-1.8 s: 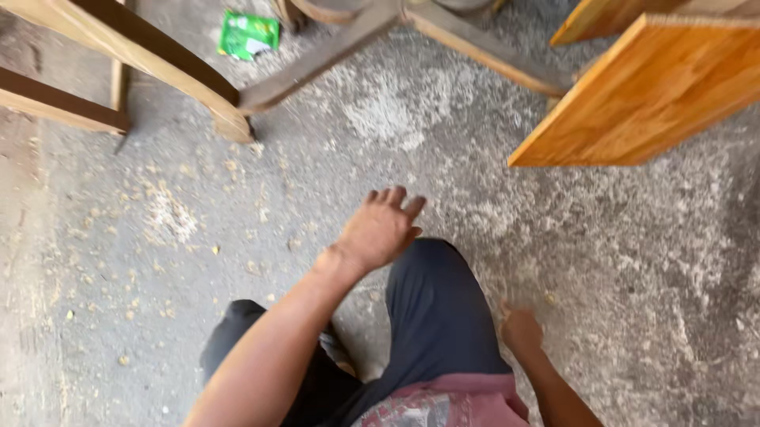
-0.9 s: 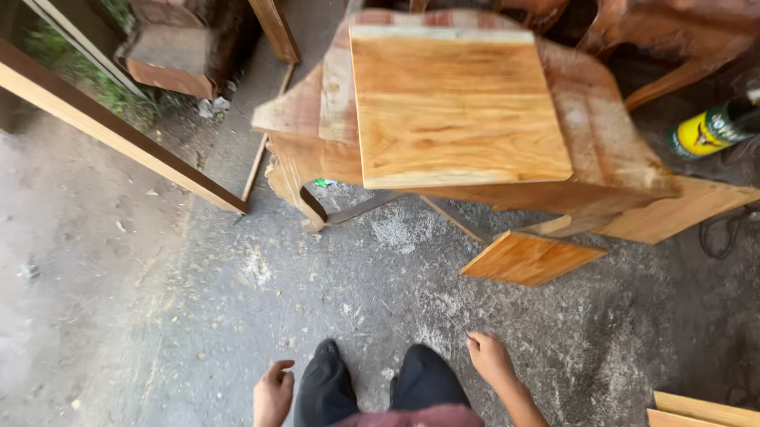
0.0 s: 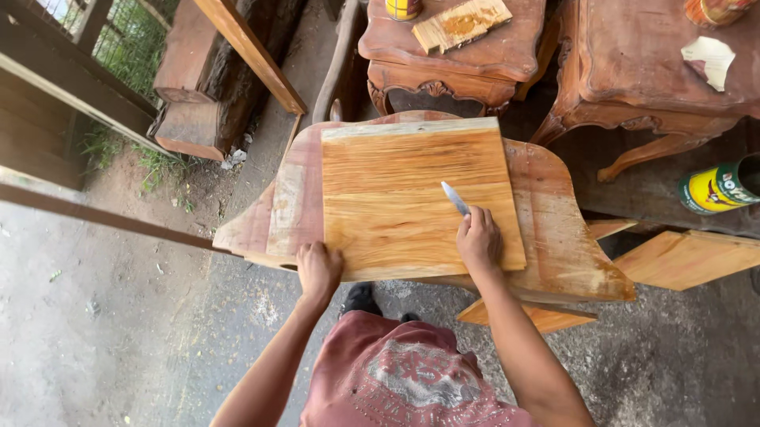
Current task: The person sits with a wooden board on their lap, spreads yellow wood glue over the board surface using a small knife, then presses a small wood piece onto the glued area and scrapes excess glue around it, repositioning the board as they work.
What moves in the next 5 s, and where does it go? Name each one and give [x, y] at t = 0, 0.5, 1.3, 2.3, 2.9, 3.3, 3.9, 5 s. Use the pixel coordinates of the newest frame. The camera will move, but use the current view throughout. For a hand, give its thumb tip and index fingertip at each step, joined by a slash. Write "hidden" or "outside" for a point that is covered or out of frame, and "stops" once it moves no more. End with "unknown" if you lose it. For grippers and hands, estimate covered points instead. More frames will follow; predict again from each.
large wooden board with a pale edge: [419, 197] [420, 205] [419, 197] [384, 187] stops
small metal knife: [460, 203] [465, 216] [460, 217] [413, 269] [406, 270] [436, 265] [419, 272] [411, 246]
small wood scrap with yellow paste: [462, 23] [432, 113] [390, 240] [392, 243] [394, 243] [316, 205] [302, 200] [296, 185]
right hand: [467, 213]/[469, 208] [472, 225]/[475, 216] [461, 225]/[467, 213] [419, 284]/[418, 268] [410, 283]/[409, 268] [439, 276]/[440, 264] [424, 279]/[424, 269] [416, 251]/[414, 244]

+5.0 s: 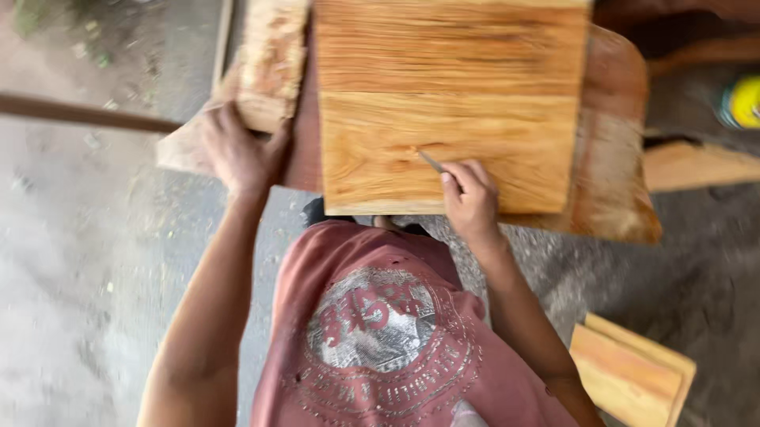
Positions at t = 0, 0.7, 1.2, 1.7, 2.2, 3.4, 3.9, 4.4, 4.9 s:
small metal knife: [439, 167] [373, 93] [376, 98] [378, 104] [362, 104] [379, 100] [364, 102] [358, 94] [345, 95]
small wood scrap with yellow paste: [273, 59] [280, 61] [283, 66] [284, 68] [285, 67] [286, 68] [286, 65] stops
left hand: [283, 124]/[231, 98] [292, 121]/[239, 103] [298, 127]/[244, 108] stops
right hand: [445, 174]/[444, 165] [386, 102]/[369, 91] [400, 108]/[380, 100] [395, 113]/[377, 105] [381, 110]/[361, 101] [391, 112]/[378, 100] [382, 110]/[364, 100] [374, 103]/[360, 94] [362, 88]/[348, 79]

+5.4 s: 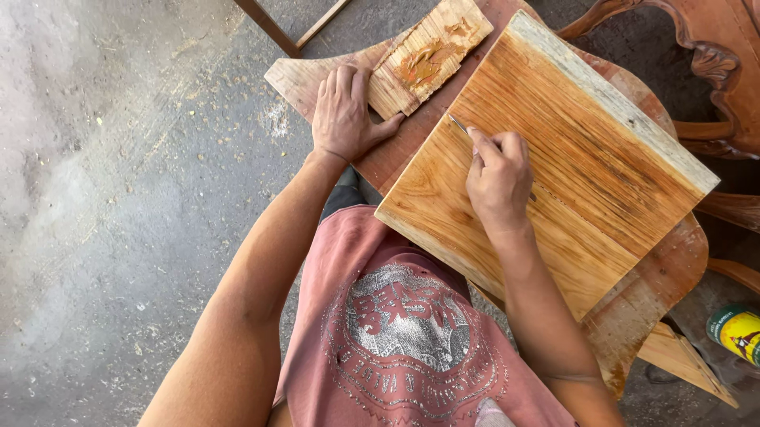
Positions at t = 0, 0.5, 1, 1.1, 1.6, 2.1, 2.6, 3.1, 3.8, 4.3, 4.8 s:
small metal knife: [467, 130] [474, 127] [476, 129] [478, 119] [477, 112] [467, 124] [482, 115] [477, 116] [476, 109] [493, 100] [501, 153]
right hand: [476, 153]/[470, 132] [484, 143]/[475, 126] [495, 142]/[478, 130] [494, 133]/[481, 118] [483, 125]/[478, 112] [486, 136]/[476, 123] [494, 130]/[485, 110] [491, 129]/[479, 109] [494, 118]/[482, 104] [501, 114]/[495, 101] [514, 165]/[507, 150]

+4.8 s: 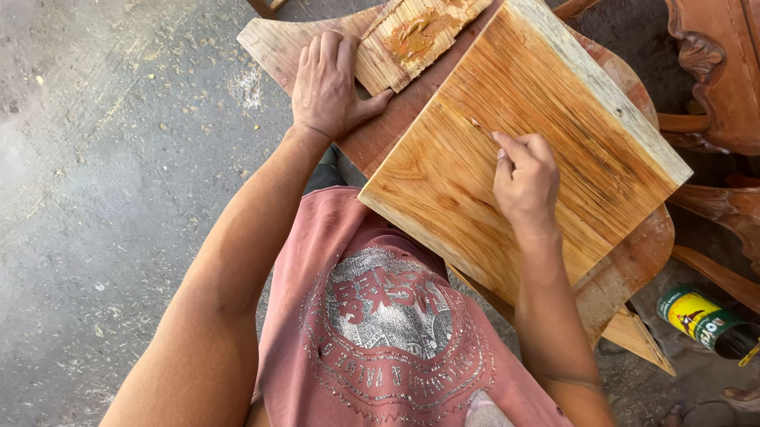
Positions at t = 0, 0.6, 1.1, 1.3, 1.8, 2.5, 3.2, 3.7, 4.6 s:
large wooden board with a pale edge: [527, 145] [527, 145] [527, 145] [527, 145] [527, 145] [517, 173] [534, 269] [531, 260] [538, 256]
small metal knife: [490, 136] [475, 134] [482, 146] [480, 136] [448, 163] [447, 309] [465, 328] [493, 338] [518, 192]
left hand: [388, 93]/[353, 37] [385, 94]/[354, 38] [386, 93]/[353, 40] [385, 89]/[353, 36] [379, 88]/[345, 21] [374, 171]/[365, 178] [431, 187]/[434, 144] [399, 233]/[412, 195] [476, 194]/[468, 173]
right hand: [503, 150]/[496, 134] [488, 152]/[480, 132] [491, 164]/[485, 145] [488, 159]/[486, 137] [451, 176]/[452, 162] [441, 323]/[452, 315] [465, 334]/[464, 334] [492, 345]/[490, 343] [502, 203]/[516, 198]

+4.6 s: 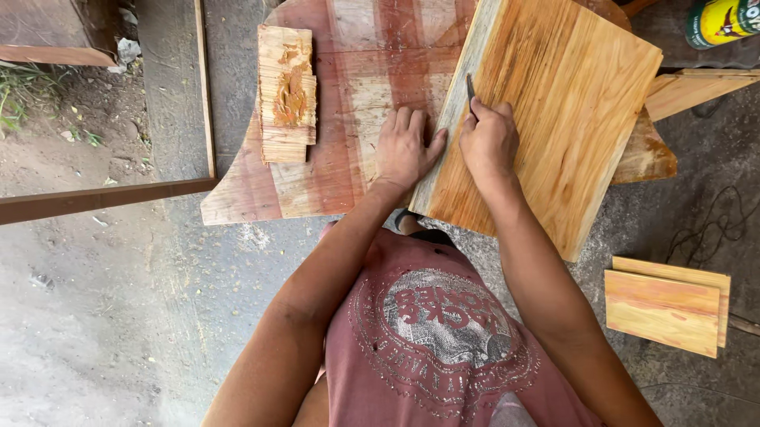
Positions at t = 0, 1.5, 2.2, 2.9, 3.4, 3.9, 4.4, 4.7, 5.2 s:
small metal knife: [471, 96] [487, 82] [476, 83] [485, 78] [488, 94] [486, 95] [490, 88] [484, 86] [484, 84]
right hand: [470, 116]/[475, 100] [499, 95]/[488, 85] [487, 96]/[476, 83] [492, 97]/[478, 80] [492, 96]/[487, 87] [492, 107]/[488, 91] [495, 99]/[491, 81] [489, 99]/[483, 82] [495, 92]/[485, 77]

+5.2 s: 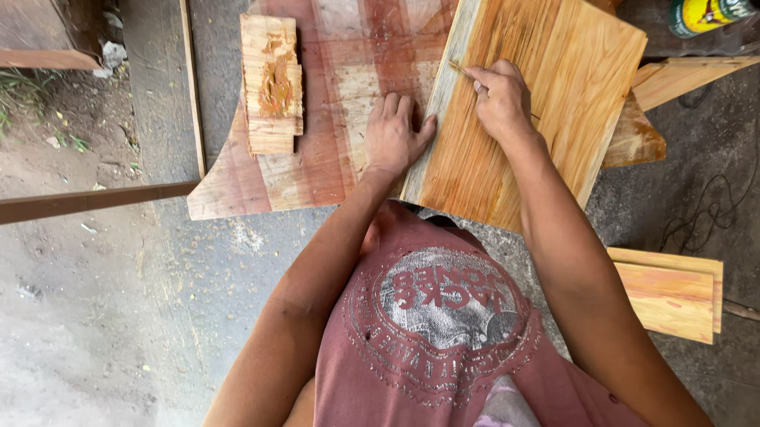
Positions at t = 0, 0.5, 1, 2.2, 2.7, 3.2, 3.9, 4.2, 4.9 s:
large wooden board with a pale edge: [522, 107] [522, 107] [522, 107] [504, 118] [510, 123] [503, 115] stops
small metal knife: [470, 74] [487, 65] [458, 75] [556, 210] [556, 193] [477, 182] [473, 198] [464, 210] [474, 202]
small wood scrap with yellow paste: [271, 84] [271, 84] [271, 84] [322, 80] [449, 101] [442, 98] [451, 93] stops
left hand: [432, 118]/[411, 113] [433, 118]/[411, 114] [432, 115]/[410, 110] [332, 148]/[294, 130] [430, 156]/[396, 109] [430, 144]/[399, 107] [436, 141]/[407, 103] stops
right hand: [481, 81]/[471, 67] [494, 78]/[479, 67] [476, 76]/[463, 69] [559, 214]/[558, 216] [557, 200]/[560, 194] [485, 186]/[479, 174] [492, 193]/[481, 182] [483, 198]/[471, 188] [488, 187]/[481, 184]

